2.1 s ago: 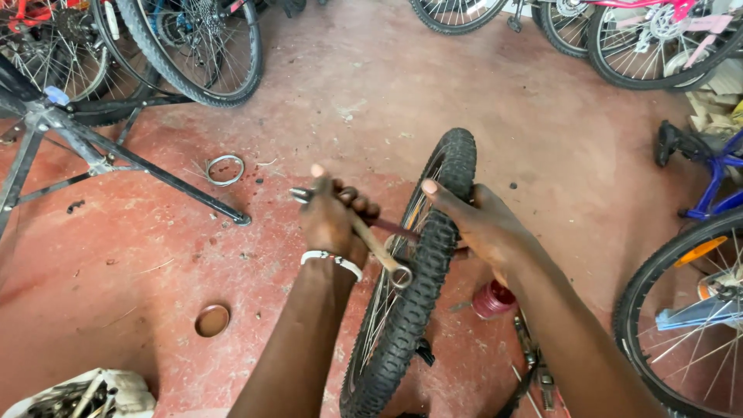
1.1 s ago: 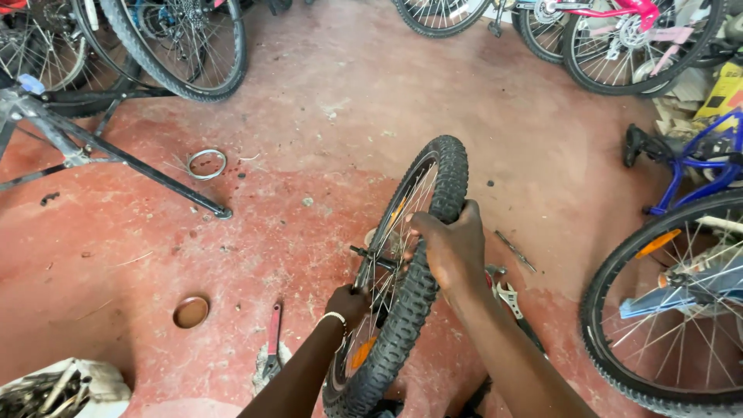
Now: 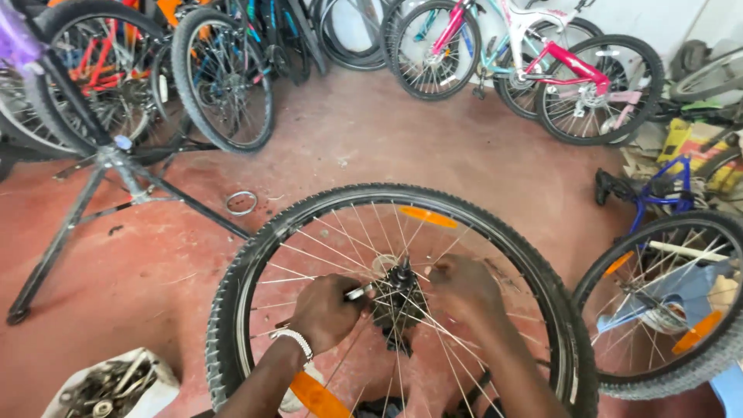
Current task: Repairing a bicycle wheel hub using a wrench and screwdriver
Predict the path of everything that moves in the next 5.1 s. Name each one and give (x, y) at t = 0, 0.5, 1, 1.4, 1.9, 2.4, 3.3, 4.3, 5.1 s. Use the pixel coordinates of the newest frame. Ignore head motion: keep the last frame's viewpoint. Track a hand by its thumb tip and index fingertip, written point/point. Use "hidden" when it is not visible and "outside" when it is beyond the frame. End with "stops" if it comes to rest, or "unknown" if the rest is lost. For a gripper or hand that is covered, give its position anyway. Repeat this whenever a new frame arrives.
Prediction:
bicycle wheel with knobby black tire and orange reflectors: (398, 319) (394, 333) (395, 323) (396, 345) (411, 347) (403, 339) (383, 347) (391, 356) (391, 356)
silver combination wrench: (355, 294) (354, 277) (355, 295) (376, 296) (362, 273) (437, 260) (425, 258) (437, 257) (436, 253)
flat black cone wrench with red handle: hidden hidden (365, 281) (388, 298) hidden hidden (412, 268) (324, 280) (332, 310)
left hand: (367, 299)/(360, 313) (351, 284)/(353, 277) (379, 266)/(376, 249) (367, 249)/(370, 242) (321, 238)/(358, 252) (389, 278)/(372, 285) (350, 271)/(344, 281) (332, 281)/(332, 282) (344, 310)/(341, 312)
right hand: (437, 278)/(439, 279) (420, 277)/(424, 295) (419, 269)/(419, 283) (418, 267)/(413, 281) (368, 292)/(374, 298) (428, 261)/(422, 276) (415, 260)/(414, 268) (428, 258)/(421, 272) (429, 252)/(421, 270)

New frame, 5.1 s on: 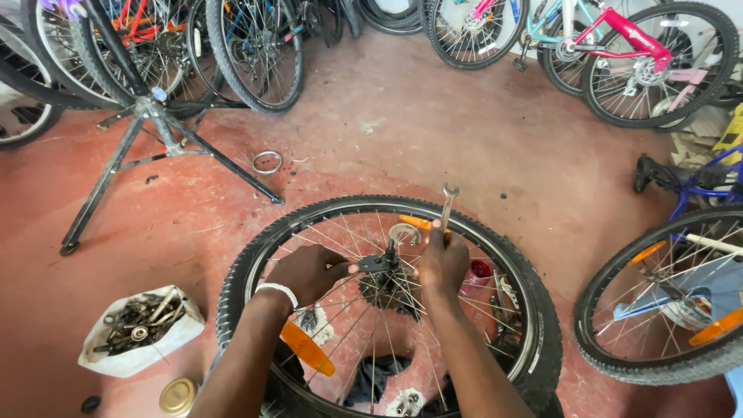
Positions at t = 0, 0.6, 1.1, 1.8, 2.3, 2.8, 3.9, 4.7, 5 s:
silver combination wrench: (442, 228) (443, 227) (441, 237) (374, 295) (368, 289) (368, 271) (372, 280) stops
flat black cone wrench with red handle: (339, 271) (353, 279) (352, 289) (356, 278) (354, 276) hidden hidden hidden hidden
left hand: (350, 270)/(347, 274) (366, 273)/(359, 284) (376, 280)/(360, 291) (365, 276)/(358, 281) (364, 287)/(357, 291) (337, 281)/(341, 279) (355, 275)/(350, 285) (364, 284)/(357, 288) (332, 284)/(331, 292)
right hand: (436, 225)/(426, 243) (437, 226)/(424, 243) (436, 238)/(424, 246) (378, 289)/(363, 295) (374, 287)/(358, 289) (363, 263)/(351, 272) (372, 272)/(361, 274) stops

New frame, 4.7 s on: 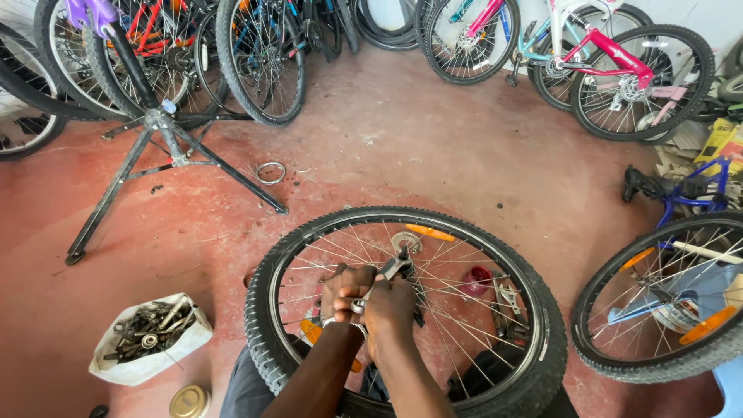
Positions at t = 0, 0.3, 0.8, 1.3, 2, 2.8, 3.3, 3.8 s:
bicycle wheel with knobby black tire and orange reflectors: (405, 311) (405, 311) (405, 311) (405, 311) (405, 311) (405, 311) (403, 324) (402, 327)
silver combination wrench: (382, 282) (381, 279) (381, 286) (379, 281) (394, 285) (393, 293) (450, 285) (449, 288)
flat black cone wrench with red handle: hidden hidden hidden hidden (368, 284) (369, 287) (368, 283) (343, 275)
left hand: (370, 286)/(363, 291) (341, 286)/(340, 294) (371, 289)/(365, 289) (372, 284)/(362, 289) (376, 283)/(368, 288) (378, 289)/(371, 300) (398, 277)/(373, 290) (365, 277)/(366, 270)
right hand: (382, 279)/(370, 275) (381, 277)/(371, 276) (382, 284)/(366, 293) (383, 279)/(369, 289) (394, 285)/(376, 296) (391, 291)/(378, 296) (472, 286)/(462, 285) (475, 283)/(462, 286)

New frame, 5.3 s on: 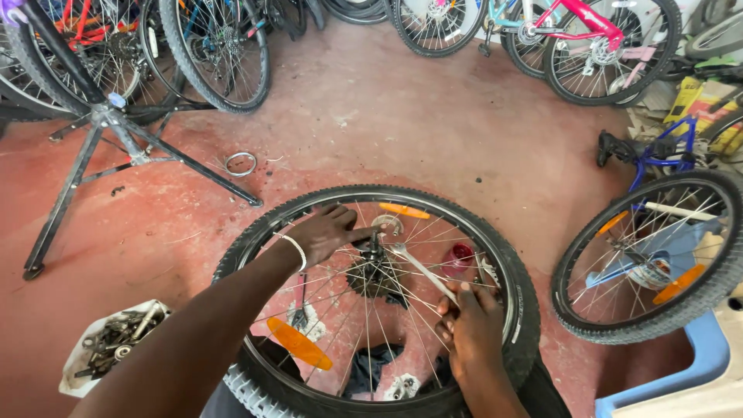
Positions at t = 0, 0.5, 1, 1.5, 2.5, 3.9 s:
flat black cone wrench with red handle: (339, 233) (340, 227) (336, 213) (331, 235) (353, 224) (396, 288)
left hand: (341, 237)/(381, 225) (331, 237)/(379, 227) (342, 229)/(383, 217) (344, 240)/(366, 235) (361, 241)/(375, 237) (372, 253)/(354, 252)

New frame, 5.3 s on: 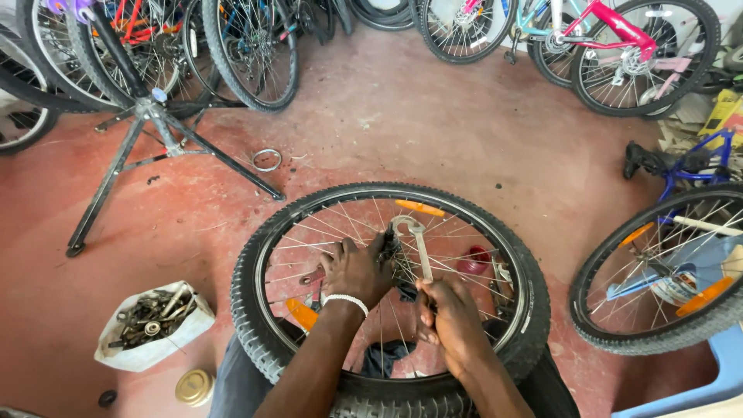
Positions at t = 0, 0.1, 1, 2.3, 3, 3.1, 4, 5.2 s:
silver combination wrench: (425, 267) (419, 270) (395, 267) (392, 267) (417, 267) (420, 266) (427, 267) (430, 259)
right hand: (427, 286)/(418, 289) (419, 287)/(413, 296) (390, 280)/(389, 294) (387, 269)/(377, 283) (421, 276)/(421, 290) (427, 278)/(428, 291) (439, 279)/(438, 287) (449, 263)/(447, 274)

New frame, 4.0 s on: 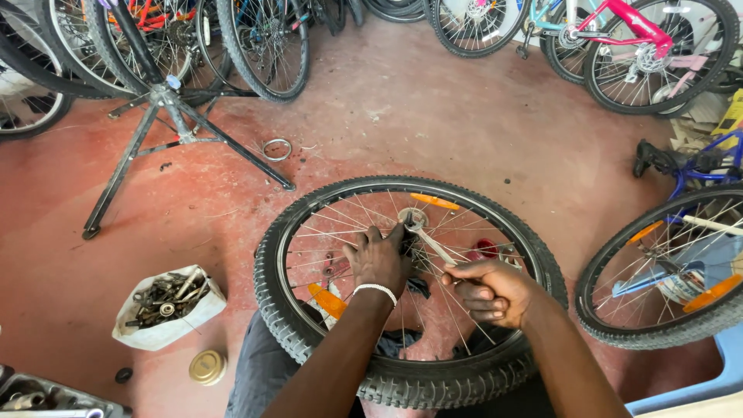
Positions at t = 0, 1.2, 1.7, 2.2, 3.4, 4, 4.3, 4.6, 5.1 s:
silver combination wrench: (442, 254) (446, 247) (441, 248) (455, 234) (451, 238) (450, 235) (448, 232) (450, 236) (438, 225)
flat black cone wrench with red handle: (373, 252) (373, 250) (369, 257) (374, 252) (358, 244) (362, 246) (356, 248) (359, 245) (360, 239)
left hand: (406, 258)/(401, 226) (410, 254)/(403, 231) (376, 258)/(368, 256) (374, 257)/(377, 263) (383, 243)/(373, 233) (380, 244)/(377, 241) (375, 241)/(368, 246) (375, 241)/(367, 245) (380, 244)/(369, 246)
right hand: (454, 267)/(453, 274) (464, 251)/(463, 262) (457, 258)/(460, 249) (488, 223)/(491, 235) (430, 197)/(423, 214) (410, 215)/(415, 211) (409, 218)/(414, 212) (410, 220)/(416, 211) (407, 221)/(410, 214)

